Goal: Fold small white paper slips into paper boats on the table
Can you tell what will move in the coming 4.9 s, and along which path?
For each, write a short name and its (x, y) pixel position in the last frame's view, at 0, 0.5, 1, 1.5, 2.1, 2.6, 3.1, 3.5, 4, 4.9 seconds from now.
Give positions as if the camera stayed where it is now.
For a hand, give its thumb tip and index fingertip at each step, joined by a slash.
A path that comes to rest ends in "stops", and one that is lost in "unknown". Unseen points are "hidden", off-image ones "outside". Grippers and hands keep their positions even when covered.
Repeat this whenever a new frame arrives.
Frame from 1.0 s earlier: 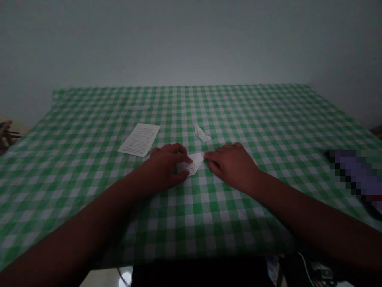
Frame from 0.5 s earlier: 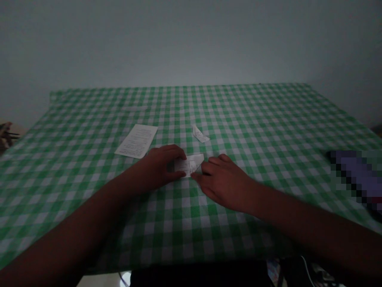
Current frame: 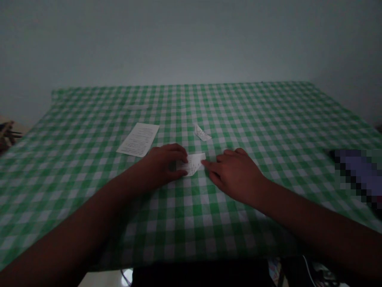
right hand: (209, 171)/(203, 165) (210, 168)/(205, 161) (200, 187)/(195, 180) (202, 179)/(197, 171) (200, 178)/(195, 163) (200, 178)/(195, 162) (199, 186)/(195, 176) (199, 188)/(194, 179) (202, 177)/(197, 174) (200, 184)/(191, 168)

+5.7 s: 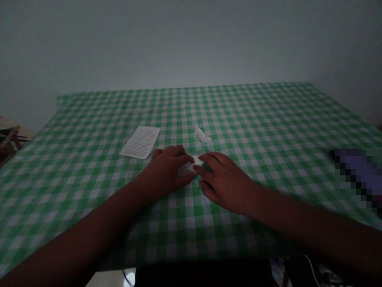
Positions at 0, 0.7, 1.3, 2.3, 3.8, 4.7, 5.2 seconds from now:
left hand: (192, 174)/(194, 165) (188, 168)/(191, 169) (188, 170)/(192, 169) (194, 175)/(194, 167) (189, 177)/(189, 177) (188, 179)/(191, 181) (188, 180)/(188, 180)
right hand: (202, 183)/(194, 168) (195, 172)/(195, 171) (192, 183)/(191, 166) (218, 163)/(206, 162) (212, 177)/(196, 177) stops

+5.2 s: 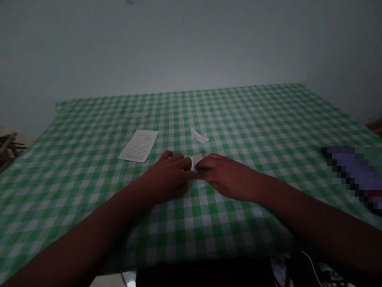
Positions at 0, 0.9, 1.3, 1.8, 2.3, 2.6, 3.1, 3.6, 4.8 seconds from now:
left hand: (186, 181)/(186, 182) (182, 173)/(183, 174) (187, 167)/(186, 168) (187, 166)/(188, 166) (186, 164)/(188, 163) (183, 178)/(188, 176) (184, 191)/(192, 175) (192, 195)/(195, 172) (187, 173)/(194, 167)
right hand: (207, 178)/(195, 181) (206, 181)/(194, 179) (206, 177)/(192, 176) (207, 180)/(193, 179) (204, 180)/(190, 173) (205, 179)/(188, 171) (208, 179)/(192, 172) (208, 177)/(193, 170) (207, 178)/(192, 175)

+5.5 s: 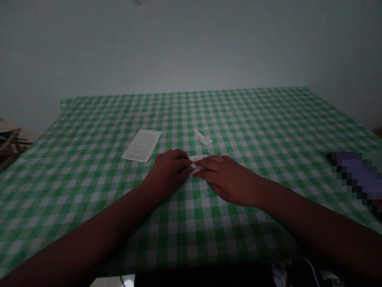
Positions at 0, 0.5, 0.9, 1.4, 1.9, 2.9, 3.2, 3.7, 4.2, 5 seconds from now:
right hand: (210, 181)/(194, 176) (212, 178)/(194, 170) (212, 176)/(195, 168) (210, 177)/(193, 167) (206, 174)/(194, 168) (195, 174)/(195, 167) (194, 174)/(194, 166) (200, 178)/(194, 168) (204, 179)/(193, 173) (206, 181)/(192, 179)

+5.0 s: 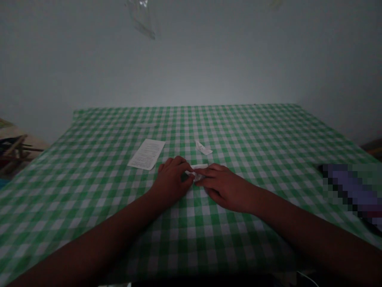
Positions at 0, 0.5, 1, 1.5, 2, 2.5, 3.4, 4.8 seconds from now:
right hand: (207, 189)/(193, 187) (208, 189)/(196, 189) (208, 190)/(194, 186) (207, 191)/(194, 186) (208, 190)/(197, 187) (207, 190)/(195, 186) (206, 192)/(195, 187) (199, 188)/(195, 182)

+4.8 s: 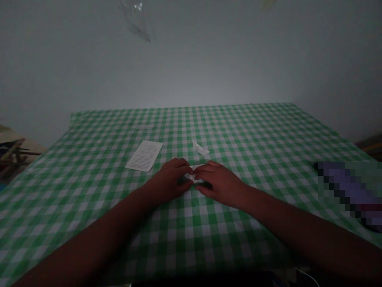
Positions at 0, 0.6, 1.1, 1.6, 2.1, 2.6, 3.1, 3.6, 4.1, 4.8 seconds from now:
partly folded white printed paper slip: (193, 173) (192, 173) (191, 172) (192, 172) (191, 173) (191, 173) (190, 172) (193, 173) (197, 173) (195, 186)
left hand: (192, 182)/(194, 178) (189, 182)/(192, 179) (180, 172)/(182, 169) (188, 177)/(189, 175) (193, 178)/(190, 170) (181, 171)/(185, 170) (182, 165)/(185, 167) (189, 178)/(193, 181) (187, 183)/(197, 182) (189, 185)/(194, 184)
right hand: (197, 187)/(193, 182) (195, 184)/(193, 181) (200, 186)/(195, 184) (202, 185)/(192, 182) (208, 180)/(199, 187) (207, 181)/(195, 185) (205, 187)/(189, 183) (206, 190)/(190, 184) (213, 177)/(201, 180) (210, 184)/(198, 185)

